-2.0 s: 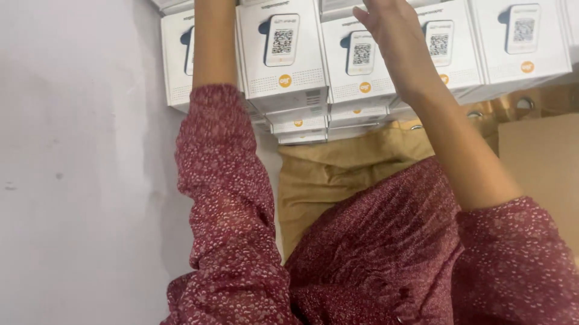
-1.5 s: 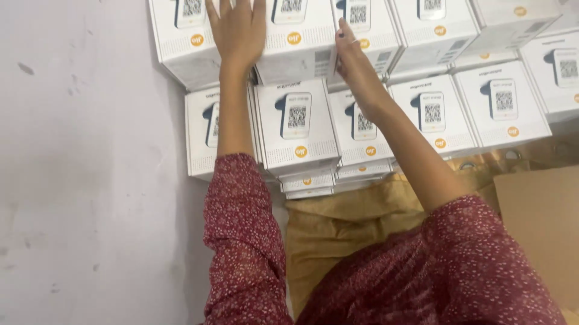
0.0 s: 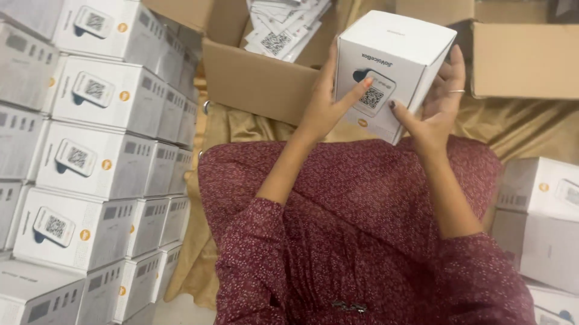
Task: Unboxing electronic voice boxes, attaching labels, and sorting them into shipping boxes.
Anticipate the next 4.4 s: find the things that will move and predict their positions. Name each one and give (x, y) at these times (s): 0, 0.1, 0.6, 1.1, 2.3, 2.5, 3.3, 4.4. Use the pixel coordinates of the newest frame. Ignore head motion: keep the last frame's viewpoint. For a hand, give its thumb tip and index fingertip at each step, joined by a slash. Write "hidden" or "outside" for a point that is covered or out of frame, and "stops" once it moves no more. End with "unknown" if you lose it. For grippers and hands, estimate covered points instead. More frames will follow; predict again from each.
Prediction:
white JioVoiceBox retail box: (389, 77) (411, 75) (421, 76) (413, 74) (406, 77) (401, 83) (387, 94) (401, 90)
left hand: (371, 89)/(339, 37) (398, 97)/(356, 40) (410, 121)/(416, 73) (422, 101)/(396, 55) (373, 74)/(371, 75) (376, 71)/(375, 72) (333, 84)/(337, 81) (377, 69)/(351, 69)
right hand: (394, 105)/(459, 57) (394, 111)/(465, 72) (392, 109)/(453, 87) (381, 114)/(434, 78) (429, 87)/(436, 58) (394, 95)/(420, 77) (389, 98)/(398, 89) (400, 95)/(402, 89)

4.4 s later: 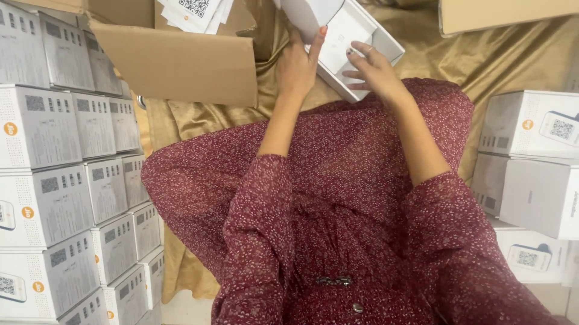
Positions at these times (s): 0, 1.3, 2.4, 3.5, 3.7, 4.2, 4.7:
white JioVoiceBox retail box: (353, 50) (329, 45) (310, 79) stops
left hand: (321, 29)/(296, 28) (331, 65)/(322, 39) outside outside outside outside outside
right hand: (355, 54)/(359, 44) (342, 65)/(345, 31) outside outside outside outside outside

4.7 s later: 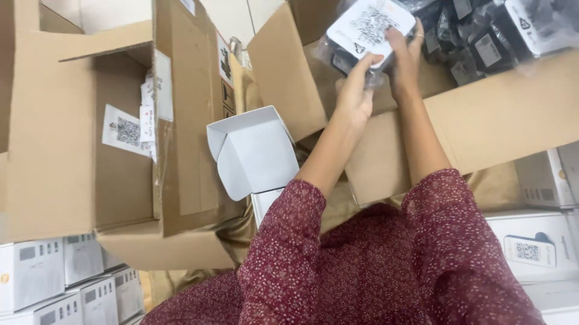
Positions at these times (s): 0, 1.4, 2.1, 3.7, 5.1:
white JioVoiceBox retail box: (267, 181) (267, 181) (267, 181) (267, 181) (257, 206)
plastic-wrapped voice box device: (369, 32) (257, 217) (253, 227) (258, 212) (253, 224)
left hand: (370, 56)/(366, 54) (251, 221)/(227, 200) (239, 198)/(239, 186) (242, 182)/(240, 183) (258, 231)/(240, 204)
right hand: (394, 30)/(408, 15) (256, 184)/(261, 181) (250, 184)/(252, 181) (256, 180)/(263, 181) (260, 236)/(263, 201)

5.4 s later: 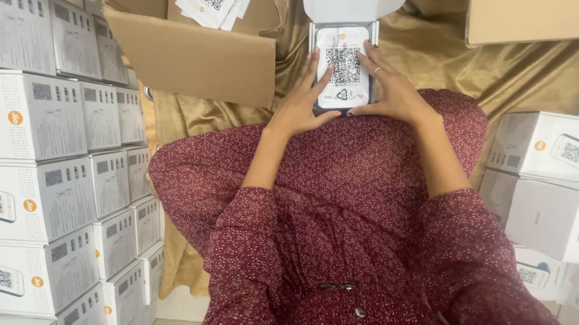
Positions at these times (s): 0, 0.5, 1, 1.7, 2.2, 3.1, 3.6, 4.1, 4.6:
white JioVoiceBox retail box: (344, 54) (345, 60) (351, 33) stops
plastic-wrapped voice box device: (343, 68) (344, 64) (341, 57) (346, 60) (352, 48) stops
left hand: (336, 113)/(334, 65) (333, 108)/(336, 69) (359, 78)/(361, 47) (357, 82)/(334, 39) outside outside outside outside outside
right hand: (354, 117)/(358, 51) (360, 108)/(357, 50) (349, 78)/(349, 55) (350, 73)/(360, 38) outside outside outside outside outside

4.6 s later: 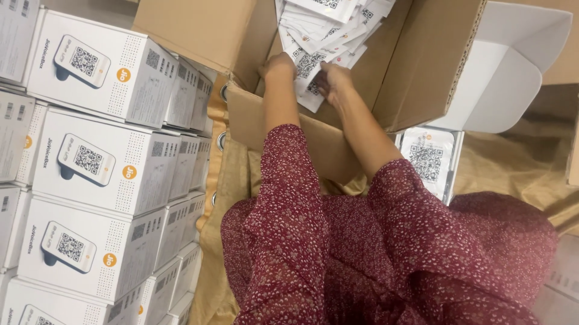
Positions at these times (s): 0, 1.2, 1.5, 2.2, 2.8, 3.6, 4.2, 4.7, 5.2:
white JioVoiceBox retail box: (432, 146) (432, 146) (432, 146) (414, 157) (408, 157) (408, 158) (405, 156) (403, 156) (409, 164)
white QR code card: (308, 67) (438, 169) (416, 180) (414, 186) (414, 186) (414, 186) (414, 186) (403, 201) hidden
left hand: (289, 73)/(284, 61) (403, 162)/(400, 128) (389, 181)/(386, 159) (397, 139)/(377, 111) (394, 140)/(388, 120) (375, 160)/(376, 150) (369, 160)/(368, 149) (358, 167)/(364, 143) (405, 163)/(379, 135)
right hand: (321, 63)/(320, 66) (436, 164)/(470, 135) (425, 185)/(435, 166) (481, 145)/(514, 125) (459, 141)/(456, 133) (439, 164)/(433, 169) (433, 169)/(430, 165) (426, 172)/(419, 169) (442, 158)/(442, 139)

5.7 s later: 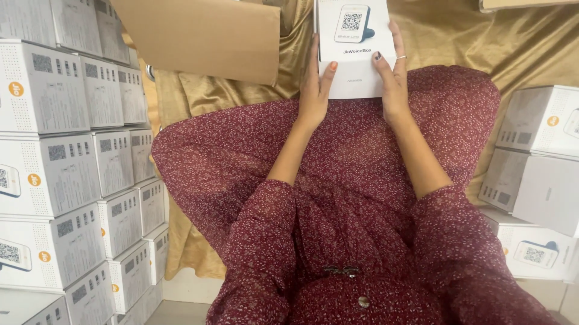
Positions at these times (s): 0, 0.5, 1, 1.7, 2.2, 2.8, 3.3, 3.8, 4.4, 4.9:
white JioVoiceBox retail box: (355, 50) (353, 43) (353, 49) (354, 50) (364, 28) outside outside outside outside outside
left hand: (335, 61)/(315, 34) (330, 41)/(316, 10) (338, 82)/(318, 35) (351, 97)/(318, 30) (338, 52)/outside outside outside outside outside outside
right hand: (372, 57)/(392, 23) (388, 28)/(396, 5) (384, 54)/(393, 27) (383, 41)/(396, 12) outside outside outside outside outside outside

